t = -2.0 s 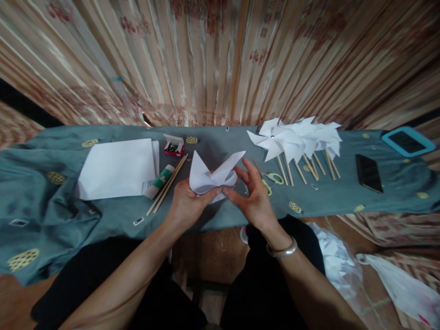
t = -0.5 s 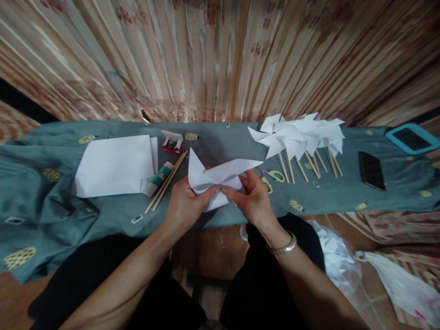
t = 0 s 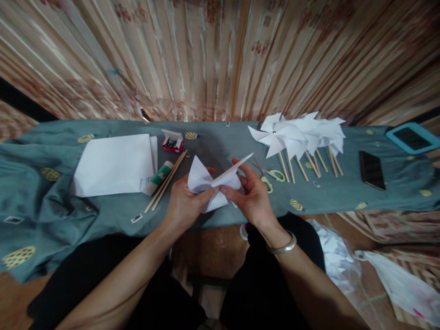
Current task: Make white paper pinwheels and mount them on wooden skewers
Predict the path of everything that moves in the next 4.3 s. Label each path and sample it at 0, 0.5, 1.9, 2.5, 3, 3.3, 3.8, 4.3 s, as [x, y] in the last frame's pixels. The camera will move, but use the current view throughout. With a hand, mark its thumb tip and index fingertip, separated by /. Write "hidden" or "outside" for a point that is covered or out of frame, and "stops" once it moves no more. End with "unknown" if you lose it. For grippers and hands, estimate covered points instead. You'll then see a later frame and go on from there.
white paper pinwheel: [216, 184] [215, 185] [216, 187] [215, 186] [217, 187] [214, 188] [227, 181] [233, 189]
left hand: [219, 188]/[213, 174] [218, 187]/[213, 174] [217, 187]/[213, 172] [219, 188]/[214, 174] [219, 191]/[215, 176] [218, 194]/[214, 179] [180, 173]/[186, 167] [176, 172]/[179, 165]
right hand: [220, 189]/[231, 163] [220, 188]/[230, 166] [220, 187]/[229, 169] [219, 188]/[228, 169] [219, 190]/[226, 171] [216, 190]/[224, 173] [232, 185]/[237, 168] [239, 193]/[241, 175]

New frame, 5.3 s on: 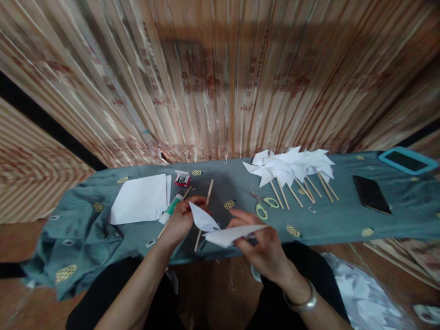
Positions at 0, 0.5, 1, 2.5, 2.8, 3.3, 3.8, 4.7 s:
white paper pinwheel: [221, 234] [239, 235] [246, 232] [250, 233] [245, 230] [236, 211] [224, 214] [199, 224]
wooden skewer: [203, 216] [227, 221] [229, 222] [231, 226] [231, 226] [212, 239] [208, 254] [199, 274]
left hand: [210, 206]/[209, 204] [224, 225]/[223, 229] [229, 232]/[228, 230] [229, 232]/[226, 227] [227, 231]/[225, 227] [227, 226]/[227, 226] [222, 242]/[220, 232] [205, 260]/[205, 257]
right hand: [233, 231]/[226, 214] [252, 231]/[250, 207] [254, 231]/[265, 203] [257, 233]/[268, 206] [254, 227]/[250, 211] [243, 211]/[247, 195] [228, 214]/[230, 202] [199, 224]/[196, 218]

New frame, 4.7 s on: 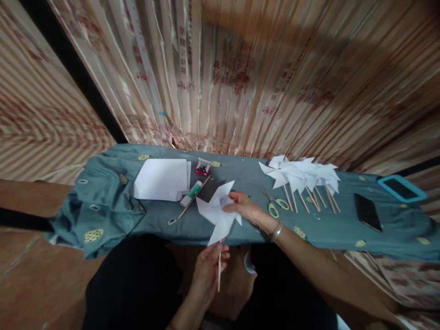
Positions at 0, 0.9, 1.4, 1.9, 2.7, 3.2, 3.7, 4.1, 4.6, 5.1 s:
right hand: [222, 210]/[218, 204] [227, 211]/[223, 198] [226, 211]/[229, 202] [223, 212]/[226, 215] [223, 210]/[227, 217] [225, 211]/[225, 211] [224, 212]/[222, 191] [223, 214]/[222, 190] stops

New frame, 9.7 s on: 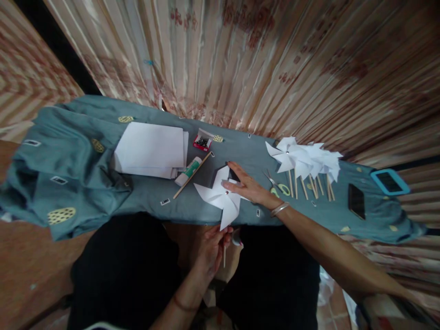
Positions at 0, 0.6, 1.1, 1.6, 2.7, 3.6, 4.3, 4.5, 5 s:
white paper pinwheel: [225, 193] [230, 193] [235, 189] [255, 179] [255, 140] [267, 162] [262, 156] [266, 160] [256, 153]
wooden skewer: [225, 236] [227, 236] [231, 234] [248, 229] [244, 183] [251, 200] [246, 193] [247, 195] [244, 186]
left hand: [233, 229]/[230, 226] [237, 229]/[233, 225] [243, 230]/[236, 223] [258, 221]/[253, 213] [252, 181]/[243, 173] [258, 204]/[253, 198] [251, 195]/[248, 190] [252, 199]/[249, 196] [248, 191]/[244, 184]
right hand: [224, 186]/[226, 164] [261, 191]/[261, 178] [265, 186]/[262, 175] [268, 185]/[263, 175] [236, 201]/[231, 201] [281, 173]/[281, 165] [291, 175]/[282, 170] [290, 173]/[288, 166] [260, 201]/[250, 194]

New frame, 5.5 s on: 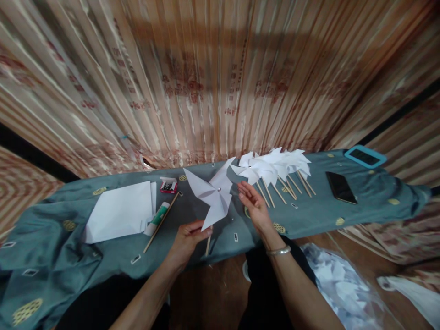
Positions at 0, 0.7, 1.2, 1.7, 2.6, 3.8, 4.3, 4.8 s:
white paper pinwheel: [218, 190] [209, 185] [220, 191] [211, 186] [214, 188] [214, 188] [221, 193] [218, 192]
wooden skewer: [210, 230] [203, 223] [211, 229] [204, 225] [208, 223] [206, 223] [213, 228] [210, 228]
left hand: [214, 231]/[214, 229] [209, 224]/[209, 218] [214, 232]/[215, 228] [209, 226]/[210, 220] [210, 227]/[210, 220] [208, 228]/[209, 222] [214, 233]/[217, 227] [212, 232]/[213, 224]
right hand: [239, 194]/[241, 183] [216, 224]/[212, 217] [239, 196]/[242, 187] [218, 234]/[212, 222] [223, 215]/[222, 205] [219, 238]/[213, 223] [228, 210]/[229, 195] [228, 209]/[227, 197]

